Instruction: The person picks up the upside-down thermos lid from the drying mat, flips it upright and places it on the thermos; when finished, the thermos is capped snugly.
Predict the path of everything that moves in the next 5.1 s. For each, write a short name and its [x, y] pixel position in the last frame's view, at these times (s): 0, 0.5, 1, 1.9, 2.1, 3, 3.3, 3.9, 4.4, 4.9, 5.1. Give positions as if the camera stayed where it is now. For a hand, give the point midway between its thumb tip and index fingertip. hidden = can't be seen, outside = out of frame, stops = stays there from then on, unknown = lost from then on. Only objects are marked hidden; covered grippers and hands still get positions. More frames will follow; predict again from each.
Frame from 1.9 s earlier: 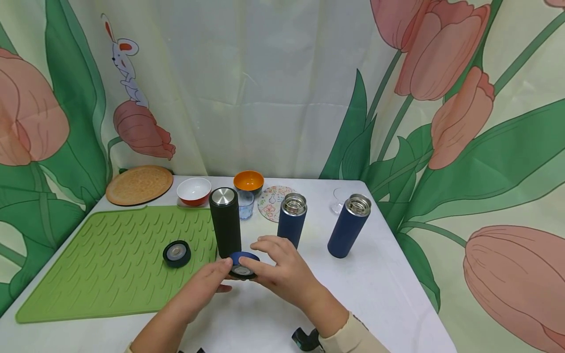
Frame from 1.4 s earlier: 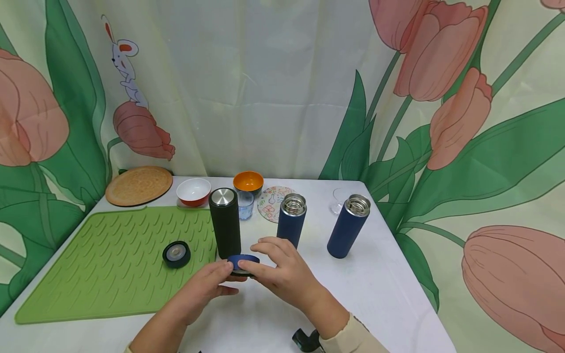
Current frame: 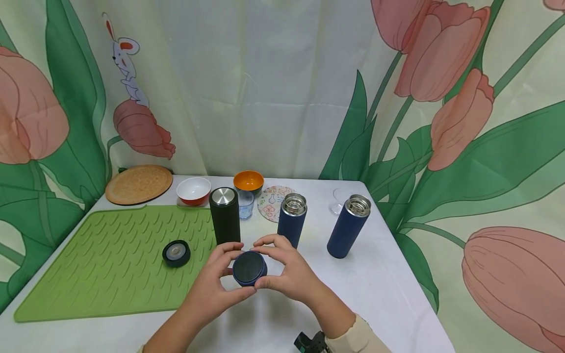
navy thermos lid with black top: [250, 268] [248, 271] [256, 271] [296, 196] [296, 197] stops
left hand: [256, 273] [256, 275] [265, 275] [298, 197] stops
right hand: [254, 263] [301, 213] [292, 220] stops

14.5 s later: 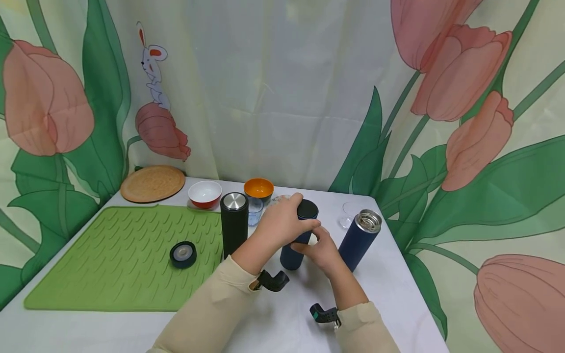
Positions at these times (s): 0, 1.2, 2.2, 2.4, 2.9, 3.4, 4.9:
navy thermos lid with silver top: [183, 254] [183, 254] [183, 254] [183, 254] [184, 254] [186, 252] [247, 276]
left hand: [313, 210] [302, 220] [190, 252] [181, 255] [183, 256] [187, 252] [250, 280]

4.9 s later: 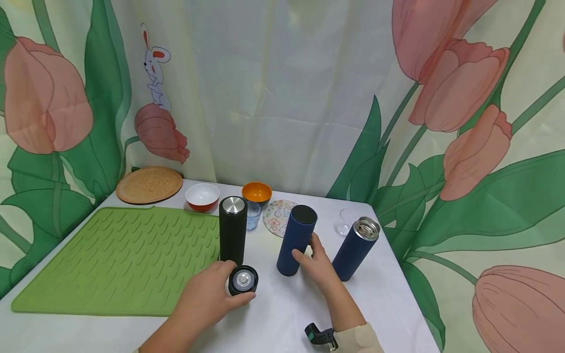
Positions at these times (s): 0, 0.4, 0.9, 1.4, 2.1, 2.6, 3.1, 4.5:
navy thermos lid with silver top: [244, 280] [250, 280] [258, 273] [272, 274] [277, 278] [281, 270] [277, 273] [279, 276]
left hand: [246, 285] [253, 283] [262, 276] [277, 279] [282, 287] [279, 277] [277, 271] [284, 278]
right hand: [302, 238] [322, 235] [300, 257] [285, 275] [281, 283] [285, 277] stops

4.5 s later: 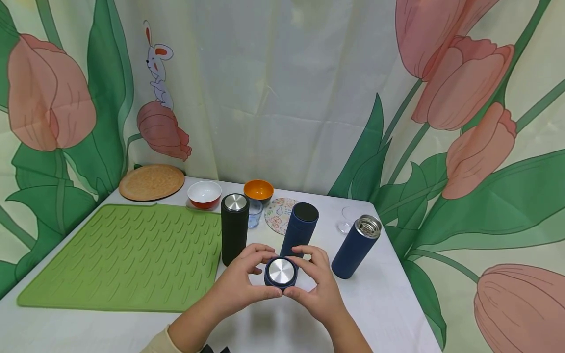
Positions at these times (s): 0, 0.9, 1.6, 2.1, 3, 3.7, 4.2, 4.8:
navy thermos lid with silver top: [281, 274] [279, 280] [310, 297] [363, 243] [370, 223] stops
left hand: [285, 275] [285, 281] [316, 298] [368, 244] [377, 221] [378, 223] [376, 217] [377, 222]
right hand: [284, 274] [381, 234] [364, 247] [362, 247] [359, 246] stops

